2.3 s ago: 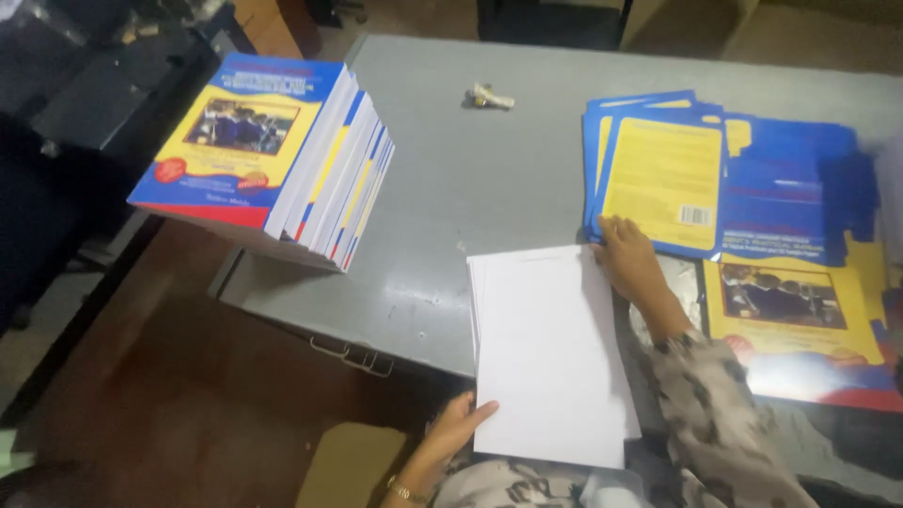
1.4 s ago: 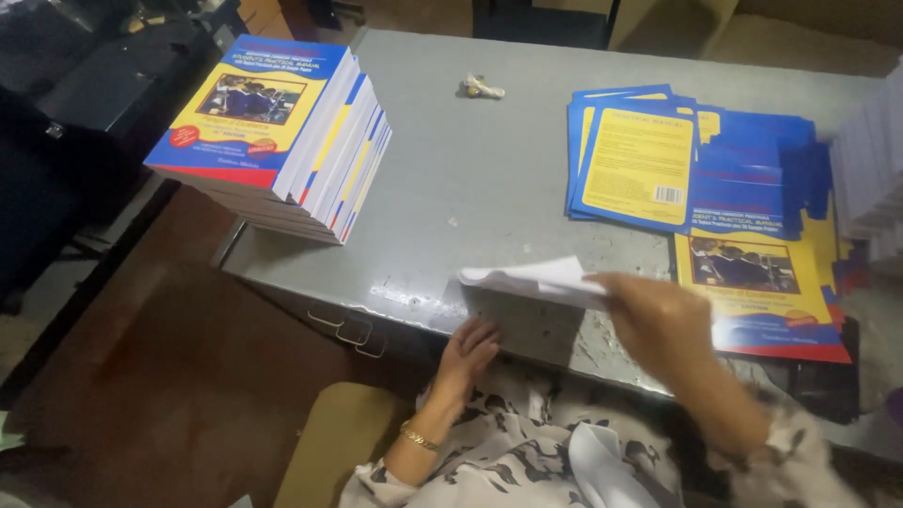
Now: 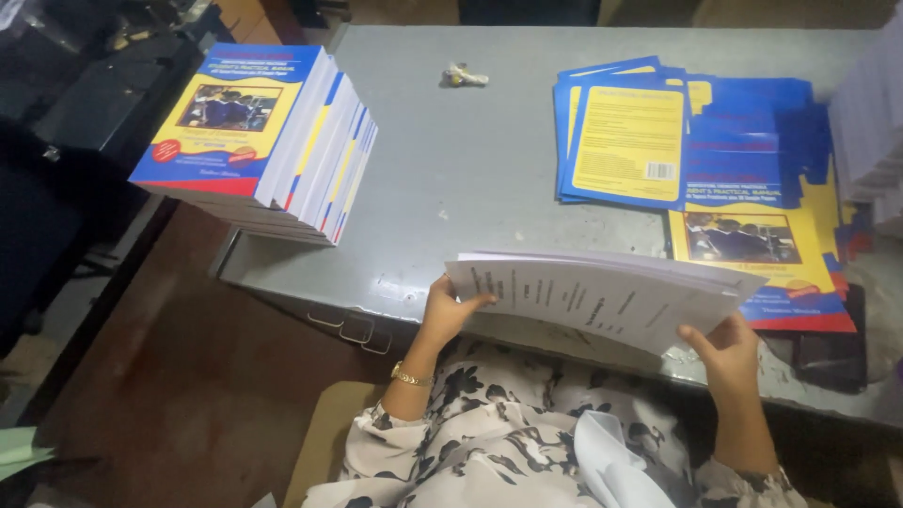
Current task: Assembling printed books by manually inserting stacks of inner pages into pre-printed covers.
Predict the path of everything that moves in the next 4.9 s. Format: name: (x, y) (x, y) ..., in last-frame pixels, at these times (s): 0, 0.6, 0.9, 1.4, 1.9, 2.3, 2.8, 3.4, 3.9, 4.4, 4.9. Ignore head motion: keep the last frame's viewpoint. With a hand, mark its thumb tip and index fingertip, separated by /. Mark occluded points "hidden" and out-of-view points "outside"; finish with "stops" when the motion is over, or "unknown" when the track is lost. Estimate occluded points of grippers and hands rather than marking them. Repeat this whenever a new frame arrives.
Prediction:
stack of white printed inner pages: (600, 301) (586, 303) (588, 303) (590, 300) (584, 310) (584, 308) (585, 298) (632, 286) outside outside outside
left hand: (499, 302)/(479, 282) (506, 297)/(487, 266) (510, 294)/(490, 257) (510, 295)/(479, 248) (494, 292)/(485, 281) (490, 293)/(485, 277) (483, 294)/(486, 289) (526, 290)/(533, 275) (771, 79)/(772, 70) outside outside
right hand: (675, 328)/(696, 304) (648, 334)/(667, 310) (664, 326)/(724, 266) (649, 323)/(728, 258) (650, 320)/(673, 306) (643, 333)/(658, 315) (652, 341)/(650, 328) (754, 318)/(736, 284) (687, 301)/(676, 292) (697, 290)/(679, 286) (706, 289)/(687, 281)

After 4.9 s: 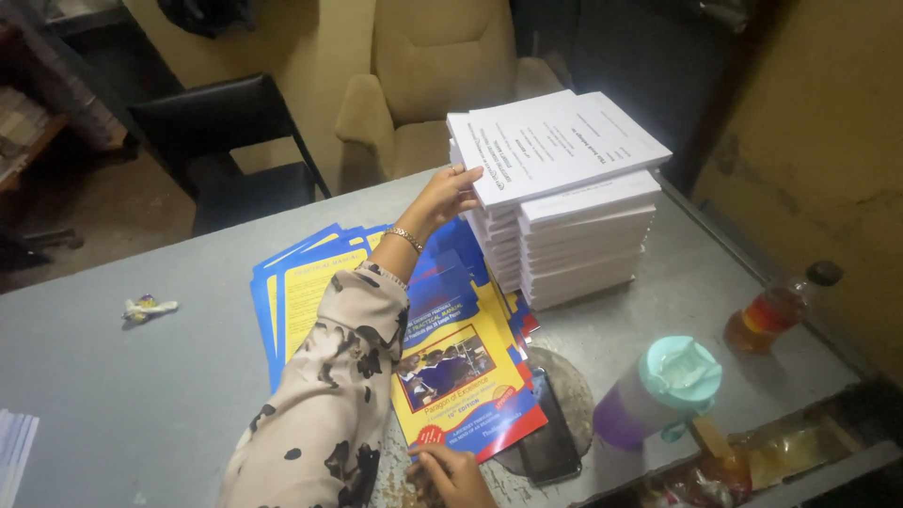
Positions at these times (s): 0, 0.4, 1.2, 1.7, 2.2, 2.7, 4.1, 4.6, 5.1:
left hand: (484, 171)/(491, 169) (480, 169)/(488, 173) outside outside outside outside outside outside outside
right hand: (422, 456)/(407, 454) (422, 458)/(409, 456) (428, 478)/(423, 473) (408, 459)/(412, 448) (441, 434)/(441, 440) (391, 479)/(394, 495) (409, 478)/(405, 474) (428, 457)/(425, 449) (432, 478)/(420, 484)

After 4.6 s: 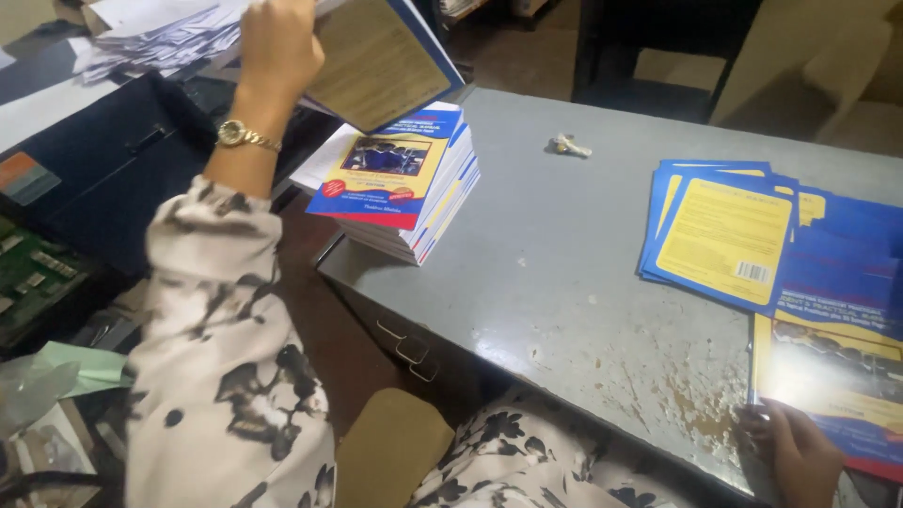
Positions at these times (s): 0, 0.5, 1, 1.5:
blue and yellow manual with inner pages: (370, 54) (563, 331) (613, 331) (639, 419)
left hand: (299, 33)/(310, 14) (556, 237)/(550, 229) (701, 395)/(691, 385) outside
right hand: (771, 407)/(764, 400) (834, 424)/(814, 419) (690, 373)/(635, 343) (706, 506)/(693, 479)

